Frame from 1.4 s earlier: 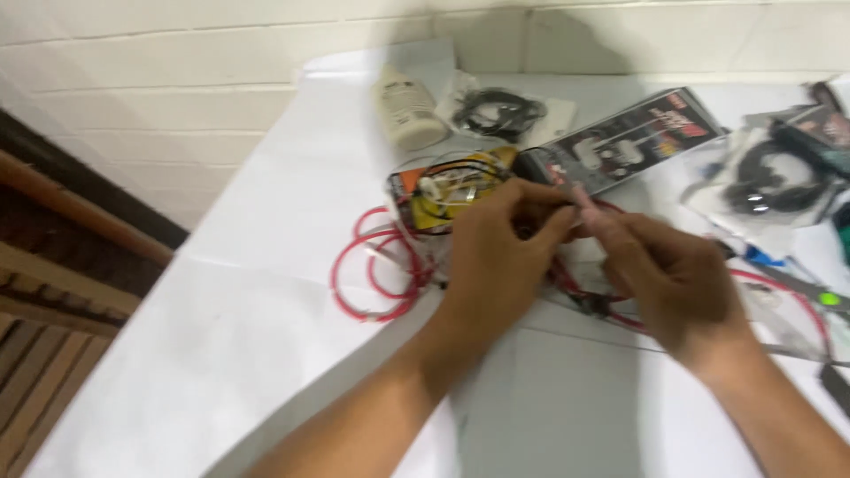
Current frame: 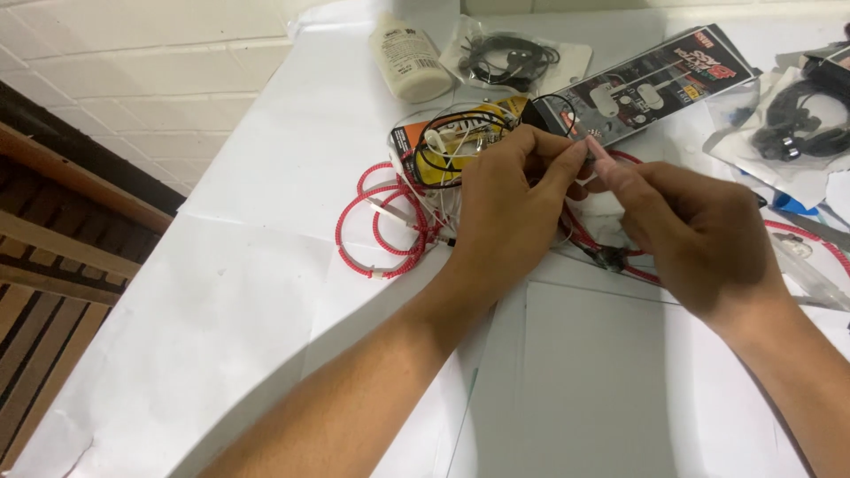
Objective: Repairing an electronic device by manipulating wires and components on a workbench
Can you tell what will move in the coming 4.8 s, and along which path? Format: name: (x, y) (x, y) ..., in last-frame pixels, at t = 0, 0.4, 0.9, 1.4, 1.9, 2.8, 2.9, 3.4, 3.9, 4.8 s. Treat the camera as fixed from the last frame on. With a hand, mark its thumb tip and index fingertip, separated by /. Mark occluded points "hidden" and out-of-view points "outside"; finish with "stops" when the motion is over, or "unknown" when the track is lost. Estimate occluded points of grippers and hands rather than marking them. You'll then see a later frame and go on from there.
small pink-handled blade tool: (600, 155) (610, 147) (604, 151) (598, 156) (605, 153) (609, 149) (603, 155) (615, 150) stops
small earbud with thin wire: (586, 165) (588, 151) (586, 153) (576, 156) (594, 158) (592, 148) (589, 156) (601, 147) (591, 154) (592, 153)
left hand: (581, 148)/(581, 165) (576, 140)/(575, 160) (575, 150)/(577, 129) (562, 149)/(570, 129) (590, 158)/(591, 152) (585, 146)/(588, 149) (584, 153)/(589, 152) (593, 157)/(596, 144) (576, 175)/(589, 125) (600, 168)/(584, 150)
right hand: (614, 170)/(608, 221) (625, 166)/(591, 178) (619, 165)/(599, 202) (613, 169)/(589, 198) (620, 167)/(592, 191) (624, 165)/(598, 193) (620, 170)/(597, 202) (622, 161)/(601, 184) (629, 165)/(600, 195) (634, 163)/(591, 185)

